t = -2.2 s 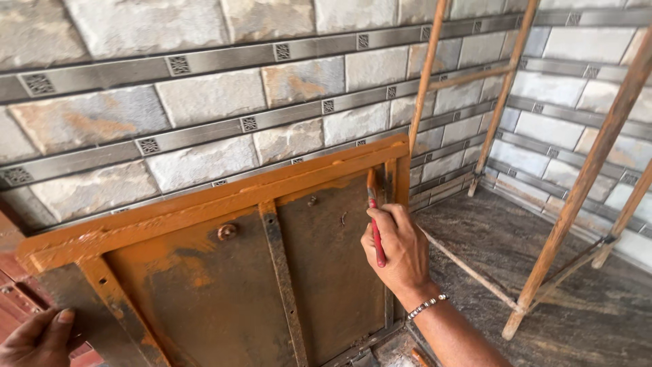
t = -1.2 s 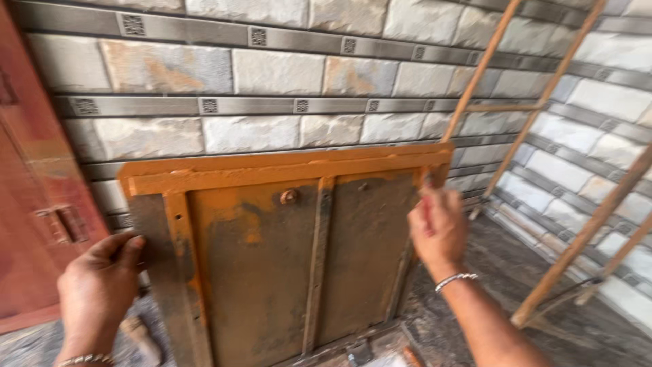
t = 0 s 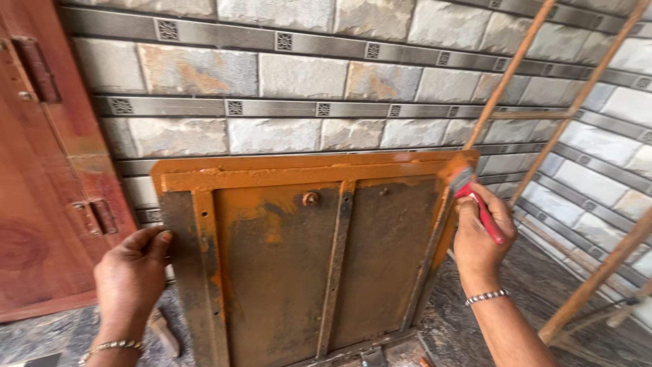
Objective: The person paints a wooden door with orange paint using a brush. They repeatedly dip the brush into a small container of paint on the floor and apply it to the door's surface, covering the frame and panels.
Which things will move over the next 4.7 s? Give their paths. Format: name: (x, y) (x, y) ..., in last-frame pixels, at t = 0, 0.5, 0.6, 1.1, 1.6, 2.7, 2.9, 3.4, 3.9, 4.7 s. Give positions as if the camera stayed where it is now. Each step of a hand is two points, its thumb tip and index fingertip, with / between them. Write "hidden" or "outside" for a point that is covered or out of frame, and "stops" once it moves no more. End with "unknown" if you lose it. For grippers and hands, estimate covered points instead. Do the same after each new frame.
paintbrush with red handle: (471, 196) (402, 198) (446, 194) (324, 225) (349, 227) (361, 225) (348, 252) (320, 318) outside outside
left hand: (167, 235)/(159, 230) (168, 235)/(162, 231) (169, 234)/(163, 230) (171, 232)/(166, 229) (172, 232)/(167, 229) (175, 229)/(169, 225) (176, 230)/(171, 226) (179, 237)/(177, 226) (190, 244)/(179, 212) (190, 249)/(178, 221)
right hand: (465, 199)/(468, 190) (406, 205)/(404, 196) (442, 195)/(442, 186) (335, 237)/(332, 220) (355, 252)/(344, 232) (362, 242)/(359, 227) (351, 256)/(347, 240) (325, 325)/(324, 316) outside outside

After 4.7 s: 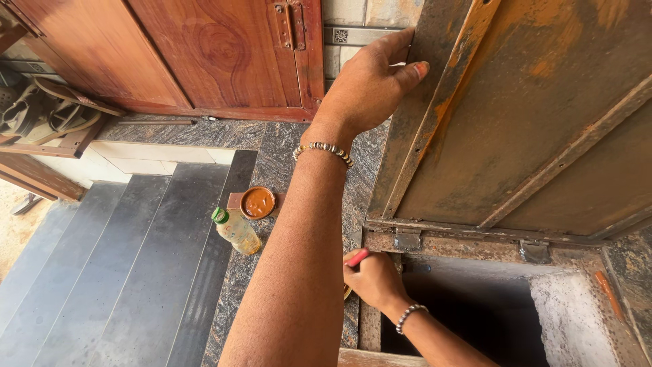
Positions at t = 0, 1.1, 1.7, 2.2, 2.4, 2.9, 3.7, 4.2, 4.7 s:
paintbrush with red handle: (351, 263) (370, 269) (389, 269) (495, 236) (550, 220) outside outside (514, 183) (596, 108)
left hand: (423, 66)/(407, 30) (421, 70)/(408, 31) (417, 73)/(414, 37) (406, 72)/(402, 44) (406, 72)/(404, 46) (409, 72)/(401, 44) (413, 71)/(407, 43) stops
right hand: (345, 263)/(348, 275) (375, 266)/(373, 265) (390, 245)/(387, 248) (463, 216)/(458, 213) (559, 191)/(556, 183) outside outside (494, 188)/(500, 189) (542, 137)/(555, 130)

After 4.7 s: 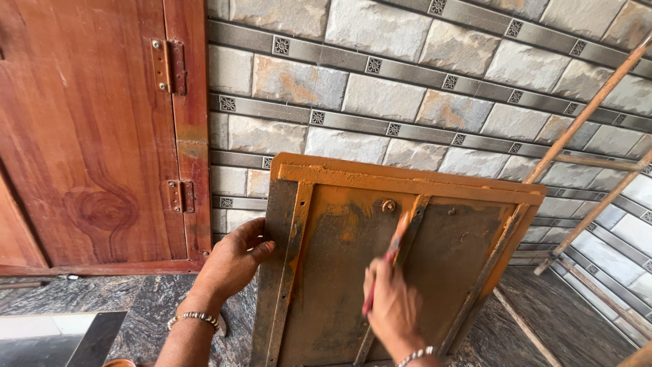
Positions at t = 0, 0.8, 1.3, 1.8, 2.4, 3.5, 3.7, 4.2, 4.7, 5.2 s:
paintbrush with red handle: (389, 259) (399, 272) (425, 245) (387, 332) (392, 297) (395, 287) (390, 296) (378, 326) (401, 272) (325, 293)
right hand: (367, 280)/(373, 274) (391, 286)/(393, 276) (426, 250)/(419, 244) (384, 322)/(382, 312) (388, 303)/(387, 290) (391, 300)/(387, 284) (396, 307)/(388, 294) (383, 340)/(378, 330) (398, 284)/(399, 265) (329, 301)/(324, 289)

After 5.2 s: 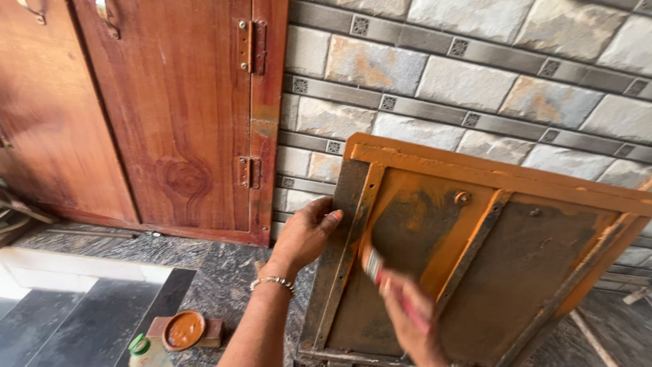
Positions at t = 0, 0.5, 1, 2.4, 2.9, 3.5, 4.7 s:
paintbrush with red handle: (383, 280) (430, 207) (391, 290) outside outside outside outside
right hand: (386, 289)/(381, 277) (436, 219)/(429, 208) (391, 298)/(386, 287) outside outside outside outside

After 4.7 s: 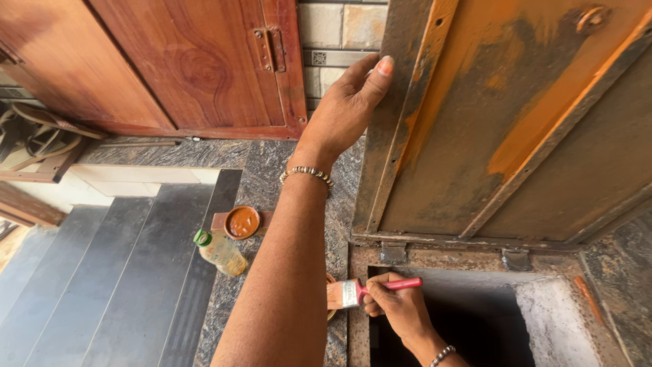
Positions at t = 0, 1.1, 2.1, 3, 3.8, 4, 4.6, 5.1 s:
paintbrush with red handle: (365, 291) (396, 222) (448, 194) (449, 172) (531, 60) (458, 150) (528, 46) (466, 168)
left hand: (389, 66)/(375, 56) (364, 54)/(374, 70) (371, 57)/(366, 74) stops
right hand: (369, 284)/(367, 288) (443, 209)/(433, 207) (450, 194)/(446, 184) (455, 184)/(445, 165) (520, 96)/(534, 63) (458, 171)/(454, 150) (526, 79)/(541, 46) (464, 179)/(461, 162)

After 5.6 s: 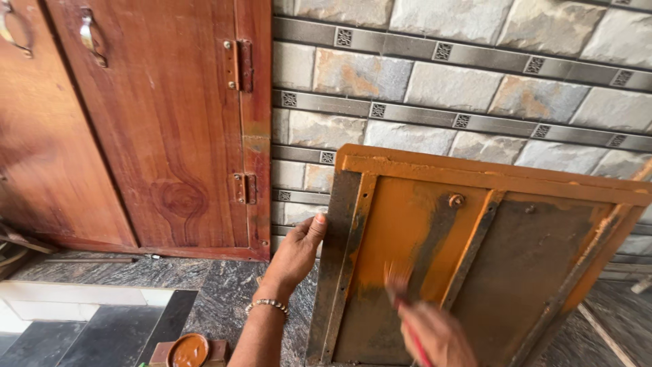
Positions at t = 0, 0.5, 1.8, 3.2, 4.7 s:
paintbrush with red handle: (402, 309) (440, 230) (411, 322) (373, 342) (419, 341)
right hand: (404, 323)/(394, 301) (436, 246)/(437, 228) (411, 335)/(410, 321) (368, 344)/(364, 330) (422, 339)/(415, 332)

